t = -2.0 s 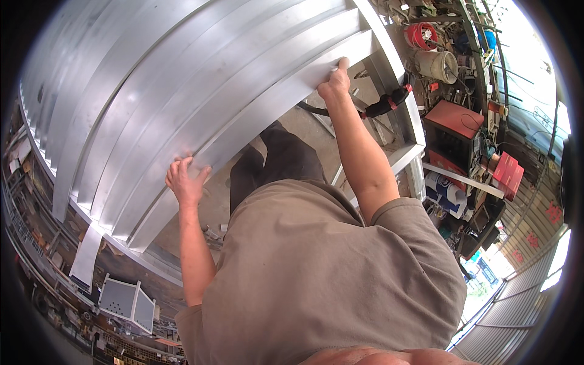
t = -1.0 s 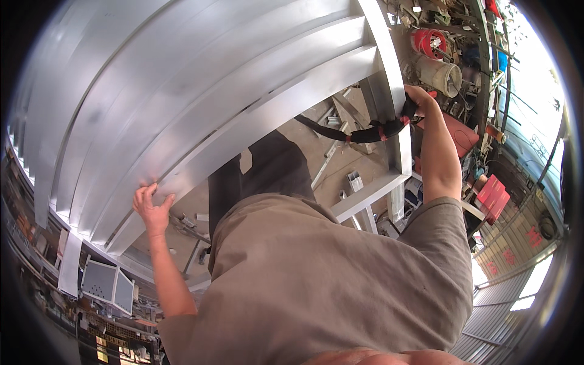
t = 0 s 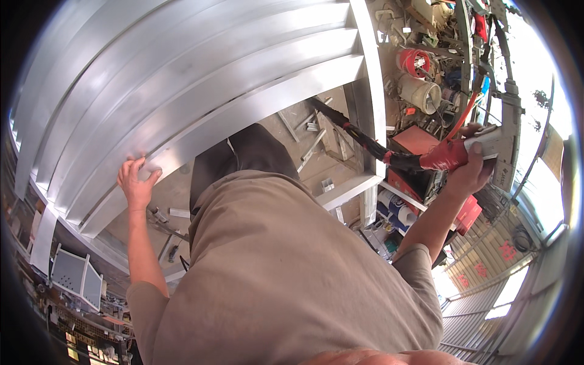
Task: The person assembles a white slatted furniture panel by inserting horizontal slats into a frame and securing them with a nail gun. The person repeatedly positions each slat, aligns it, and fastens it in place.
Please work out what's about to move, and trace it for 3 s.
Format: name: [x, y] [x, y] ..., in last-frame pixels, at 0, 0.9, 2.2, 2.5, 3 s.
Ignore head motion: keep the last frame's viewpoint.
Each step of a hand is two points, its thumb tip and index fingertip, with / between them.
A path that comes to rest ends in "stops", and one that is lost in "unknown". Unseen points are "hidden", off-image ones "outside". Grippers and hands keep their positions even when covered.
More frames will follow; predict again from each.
grey welding gun with red handle: [488, 144] [426, 55] [368, 42] [362, 41] [357, 41]
long silver metal slat: [214, 126] [207, 131] [196, 139] [194, 140] [192, 142]
right hand: [474, 140]/[482, 122] [419, 70]/[422, 75] [367, 56]/[376, 54] [361, 54]/[368, 46] [356, 54]/[372, 55]

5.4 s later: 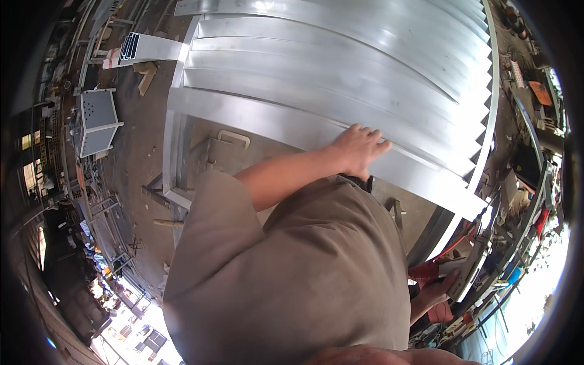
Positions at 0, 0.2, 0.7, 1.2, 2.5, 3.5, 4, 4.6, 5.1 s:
grey welding gun with red handle: [467, 266] [462, 268] [456, 262] [451, 259] [444, 258] [446, 258] [450, 267] [453, 274] [454, 274]
long silver metal slat: [324, 137] [332, 160] [330, 161] [324, 161] [320, 158] [323, 159] [331, 162] [350, 163] [348, 162]
left hand: [365, 170]/[387, 139] [335, 175]/[355, 149] [331, 175]/[347, 153] [334, 178]/[346, 154] [330, 127]/[325, 114] [320, 172]/[343, 152] [317, 169]/[342, 151] [310, 161]/[333, 142] [308, 159]/[331, 140]
right hand: [455, 270]/[455, 256] [449, 270]/[453, 256] [443, 266]/[450, 255] [438, 262]/[443, 251] [430, 259]/[436, 246] [432, 261]/[438, 249] [437, 268]/[443, 256] [443, 273]/[444, 264] [445, 270]/[446, 262]

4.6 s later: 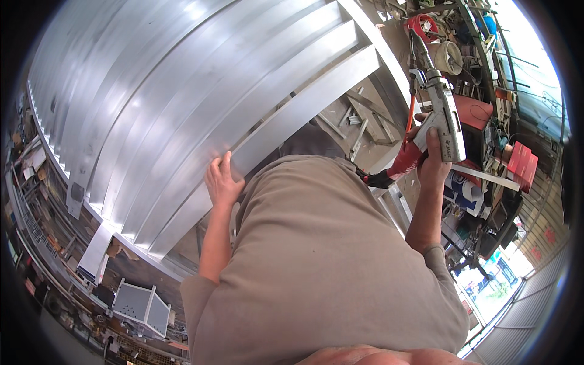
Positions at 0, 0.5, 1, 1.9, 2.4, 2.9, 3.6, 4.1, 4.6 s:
grey welding gun with red handle: [442, 117] [441, 115] [439, 111] [440, 109] [438, 106] stops
long silver metal slat: [260, 141] [258, 142] [254, 145] [245, 152] [253, 145] stops
right hand: [430, 129]/[423, 117] [428, 124]/[422, 113] [427, 120]/[420, 109] [430, 116]/[430, 99] [424, 119]/[416, 107] [426, 117]/[417, 106] [424, 116]/[414, 108] [424, 115]/[415, 105] [422, 114]/[416, 103]

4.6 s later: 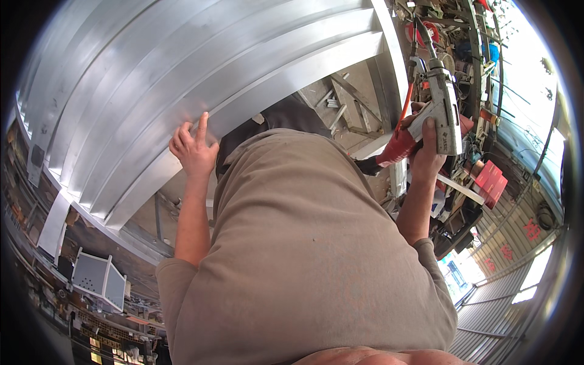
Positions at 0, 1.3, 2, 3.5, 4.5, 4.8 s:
grey welding gun with red handle: [443, 110] [395, 10] [391, 10] [395, 11] [428, 67] [412, 69]
long silver metal slat: [233, 113] [234, 117] [233, 117] [233, 117] [220, 121] [227, 116]
left hand: [212, 142]/[206, 113] [215, 143]/[210, 114] [214, 144]/[210, 115] [214, 143]/[210, 115] [218, 138]/[189, 122] [214, 140]/[185, 131]
right hand: [428, 117]/[421, 104] [395, 24]/[403, 28] [392, 25]/[399, 26] [395, 26]/[409, 31] [423, 58]/[421, 60] [411, 62]/[409, 65]

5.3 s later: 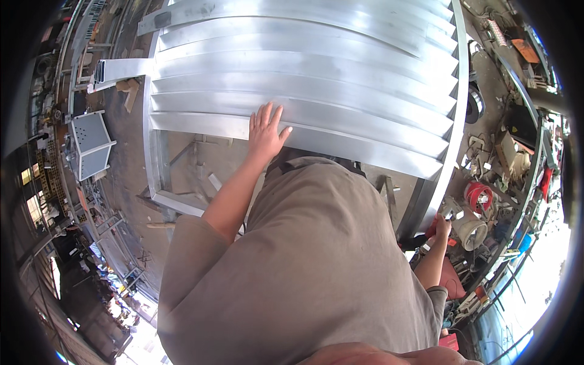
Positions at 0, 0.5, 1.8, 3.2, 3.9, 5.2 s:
long silver metal slat: [287, 7] [287, 7] [266, 25] [286, 150] [287, 158] [283, 155]
left hand: [290, 128]/[280, 107] [296, 71]/[285, 58] [262, 60]/[252, 46] [258, 155]/[270, 132] [257, 162]/[260, 138] [261, 135]/[251, 118]
right hand: [439, 215]/[439, 217] [443, 173]/[455, 173] [357, 36]/[354, 10] [388, 188]/[385, 156] [373, 190]/[374, 163] [374, 187]/[376, 160]

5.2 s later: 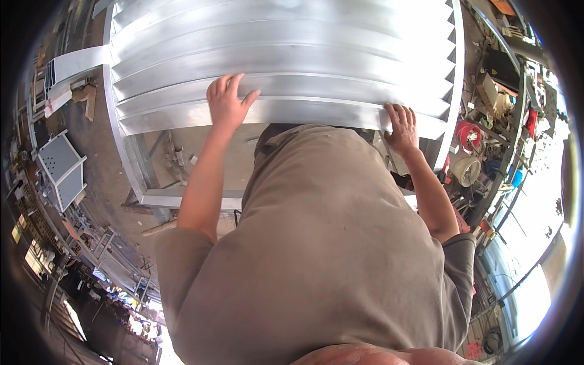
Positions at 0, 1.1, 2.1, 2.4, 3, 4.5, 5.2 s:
long silver metal slat: [283, 112] [313, 110] [285, 89] [270, 91] [268, 89] [237, 89] [301, 88]
left hand: [259, 93]/[243, 75] [243, 122]/[247, 93] [226, 22]/[209, 13] [196, 102]/[204, 105] [201, 95]/[210, 92] [205, 96]/[213, 92] [197, 95]/[205, 94]
right hand: [387, 132]/[387, 104] [400, 134]/[401, 104] [414, 47]/[415, 24] [402, 103]/[404, 100] [388, 107]/[392, 104] [268, 77]/[279, 72] [410, 103]/[420, 105]

